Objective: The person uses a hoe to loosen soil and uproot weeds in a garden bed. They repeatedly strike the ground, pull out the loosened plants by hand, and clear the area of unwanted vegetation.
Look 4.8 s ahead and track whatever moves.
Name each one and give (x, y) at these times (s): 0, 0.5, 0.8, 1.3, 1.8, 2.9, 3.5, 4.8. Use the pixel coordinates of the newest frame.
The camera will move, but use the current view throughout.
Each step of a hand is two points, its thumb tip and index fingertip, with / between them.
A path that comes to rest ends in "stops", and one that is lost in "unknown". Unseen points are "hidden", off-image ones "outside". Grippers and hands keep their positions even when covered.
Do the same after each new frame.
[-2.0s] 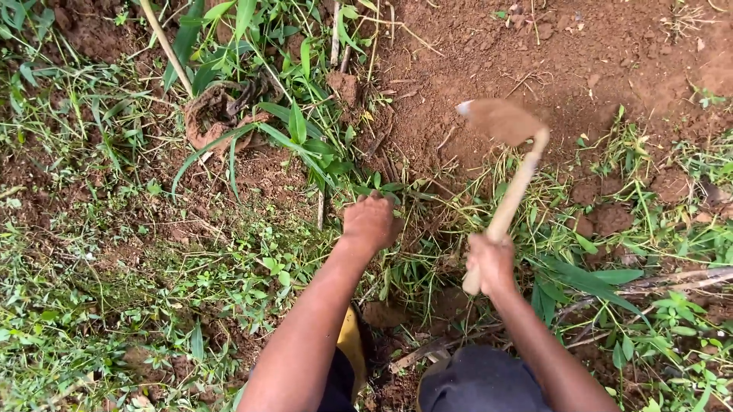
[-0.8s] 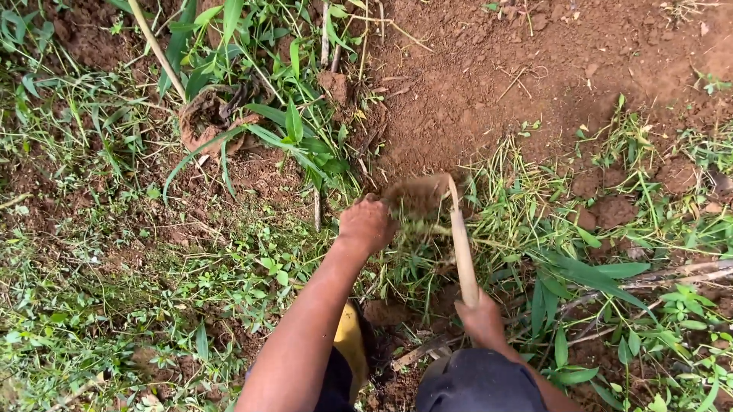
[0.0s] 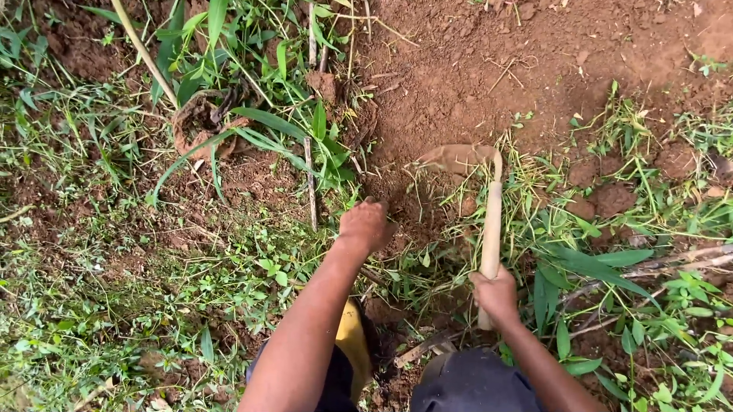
short wooden-handled hoe: (495, 200) (495, 201) (476, 189) (464, 192) (538, 160) (455, 224) (458, 178) (428, 165)
leafy green weed sprig: (332, 164) (332, 164) (332, 164) (332, 164) (332, 164) (332, 164) (339, 175) (364, 261)
left hand: (396, 227)/(382, 218) (395, 228)/(380, 221) (393, 222)/(382, 215) (440, 227)/(422, 224) (447, 241)/(443, 244) (418, 245)/(417, 247) (346, 189)/(348, 194) (371, 284)/(368, 281)
right hand: (475, 276)/(481, 272) (478, 277)/(485, 270) (463, 262)/(470, 256) (466, 269)/(472, 262) (507, 239)/(513, 232) (465, 300)/(469, 291) (457, 256)/(463, 248) (435, 249)/(442, 236)

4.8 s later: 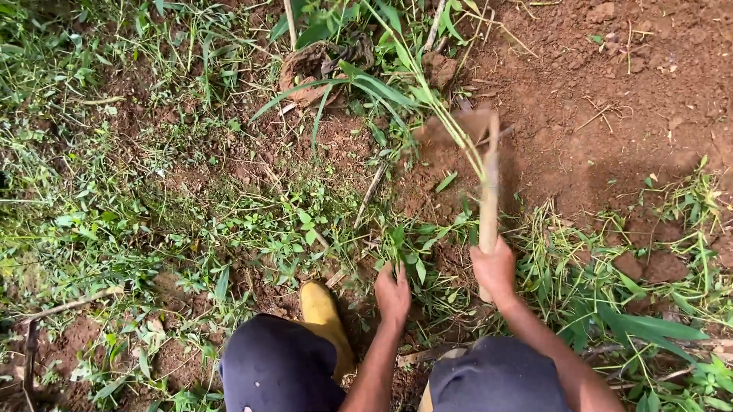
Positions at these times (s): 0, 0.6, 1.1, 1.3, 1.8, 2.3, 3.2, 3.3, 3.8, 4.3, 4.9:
short wooden-handled hoe: (490, 174) (493, 207) (535, 186) (488, 222) (490, 214) (493, 172) (447, 184) (452, 151) (418, 171) (406, 204) (428, 223)
leafy green weed sprig: (400, 247) (406, 247) (403, 249) (404, 249) (402, 248) (392, 248) (383, 246) (383, 247) (365, 245) (360, 249) (358, 249)
left hand: (400, 271)/(396, 268) (406, 266)/(405, 267) (407, 265)/(404, 266) (411, 267)/(408, 268) (410, 268)/(407, 269) (399, 268)/(405, 273) (392, 265)/(395, 265) (391, 267)/(395, 264) (375, 263)/(375, 261) (370, 262)/(379, 269) (372, 261)/(380, 265)
right hand: (473, 255)/(482, 246) (478, 286)/(490, 276) (487, 262)/(494, 256) (480, 300)/(488, 295) (473, 288)/(486, 281) (461, 250)/(469, 244) (449, 260)/(453, 255) (442, 233)/(448, 228) (432, 243)/(444, 230) (429, 270)/(439, 255) (457, 287)/(468, 270)

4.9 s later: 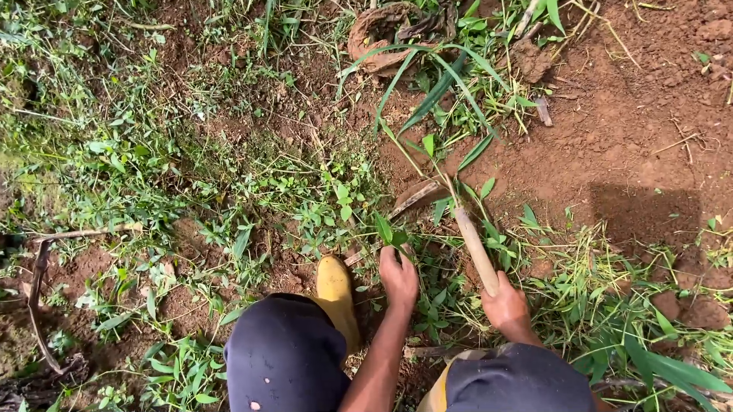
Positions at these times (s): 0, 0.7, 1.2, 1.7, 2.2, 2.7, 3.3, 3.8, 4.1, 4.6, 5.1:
short wooden-handled hoe: (465, 221) (452, 181) (429, 190) (411, 179) (416, 178) (427, 173) (461, 187) (444, 169) (406, 144) (408, 151) (412, 147)
leafy green weed sprig: (389, 233) (386, 228) (381, 231) (374, 235) (380, 235) (384, 234) (379, 232) (359, 218) (349, 208) (347, 218) (345, 217)
left hand: (402, 249)/(408, 254) (395, 248)/(400, 251) (393, 244)/(386, 247) (389, 242)/(382, 243) (394, 249)/(393, 249) (400, 249)/(397, 250) (398, 247)/(399, 247) (376, 239)/(370, 236) (344, 227)/(347, 219) (353, 233)/(346, 226) (353, 237)/(349, 224)
right hand: (484, 293)/(497, 277) (463, 256)/(471, 252) (457, 257)/(464, 245) (448, 245)/(453, 229) (454, 243)/(458, 228) (463, 241)/(467, 227) (488, 257)/(493, 247) (449, 246)/(471, 231) (420, 218)/(432, 202) (418, 226)/(426, 220) (422, 226)/(429, 218)

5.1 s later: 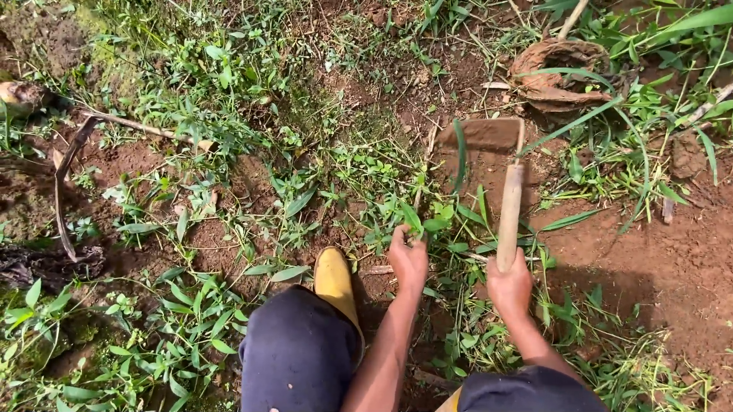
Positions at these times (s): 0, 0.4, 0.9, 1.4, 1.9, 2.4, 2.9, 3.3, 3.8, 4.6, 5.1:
short wooden-handled hoe: (513, 183) (527, 164) (513, 154) (488, 184) (478, 162) (450, 145) (416, 171) (423, 168) (473, 215) (473, 186) (484, 245)
right hand: (491, 262)/(499, 257) (489, 247)/(497, 243) (485, 240)/(490, 236) (487, 264)/(491, 261) (470, 235)/(474, 234) (462, 226)/(469, 217) (458, 239)/(460, 225) (460, 237)/(461, 228) (483, 286)/(489, 281) (474, 265)/(481, 261) (478, 315)/(487, 319)

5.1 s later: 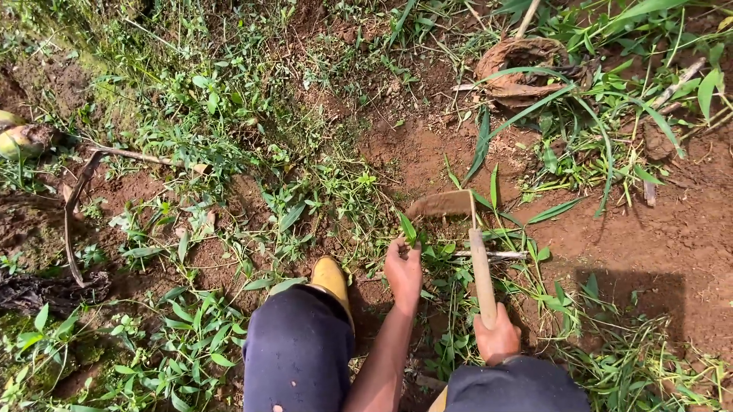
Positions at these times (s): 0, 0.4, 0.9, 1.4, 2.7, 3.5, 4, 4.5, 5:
short wooden-handled hoe: (478, 245) (477, 285) (506, 266) (584, 246) outside (662, 157) (661, 114) (650, 122) outside
leafy green weed sprig: (408, 231) (415, 234) (433, 219) hidden hidden hidden hidden hidden hidden
clump of grassy weeds: hidden (625, 54) (625, 54) (625, 54) (625, 54) (574, 88) (542, 109) (533, 133) (530, 151)
left hand: (415, 246)/(414, 242) (418, 247)/(415, 244) (434, 233)/(432, 230) (446, 176)/(446, 186) outside/(652, 3) (593, 68)/(571, 66) (557, 100)/(537, 109) (535, 122)/(503, 123) (529, 142)/(503, 138)
right hand: (477, 316)/(487, 320) (474, 358)/(484, 359) (509, 347)/(517, 345) (554, 366)/(583, 371) (697, 230)/(687, 249) (617, 211)/(615, 236) (622, 166)/(620, 185) (600, 175)/(601, 188) (662, 162)/(657, 181)

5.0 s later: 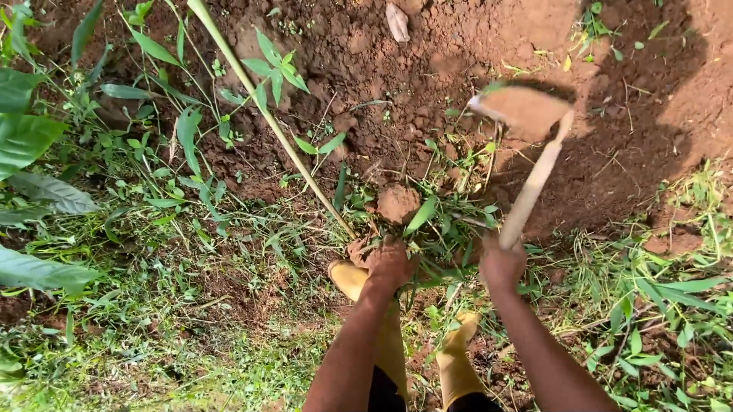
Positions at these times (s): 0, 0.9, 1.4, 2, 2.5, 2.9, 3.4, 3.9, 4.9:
short wooden-handled hoe: (544, 165) (507, 180) (483, 256) (490, 257) (495, 192) (510, 185) (476, 203) (501, 191) (459, 183)
clump of grassy weeds: (421, 217) (437, 221) (437, 246) (443, 244) (426, 244) (414, 250) (412, 256) (406, 264) (399, 264)
left hand: (418, 259)/(403, 252) (437, 263)/(421, 246) (438, 266)/(416, 242) (437, 278)/(420, 268) (431, 279)/(413, 270) (427, 282)/(409, 281) (428, 288)/(410, 288) (426, 298)/(408, 297) (416, 299)/(404, 302)
right hand: (488, 241)/(496, 237) (493, 262)/(495, 259) (480, 332)/(489, 332) (482, 326)/(491, 325) (471, 269)/(478, 264) (468, 266)/(479, 260) (465, 290)/(472, 281) (473, 273)/(483, 268) (450, 269)/(461, 260)

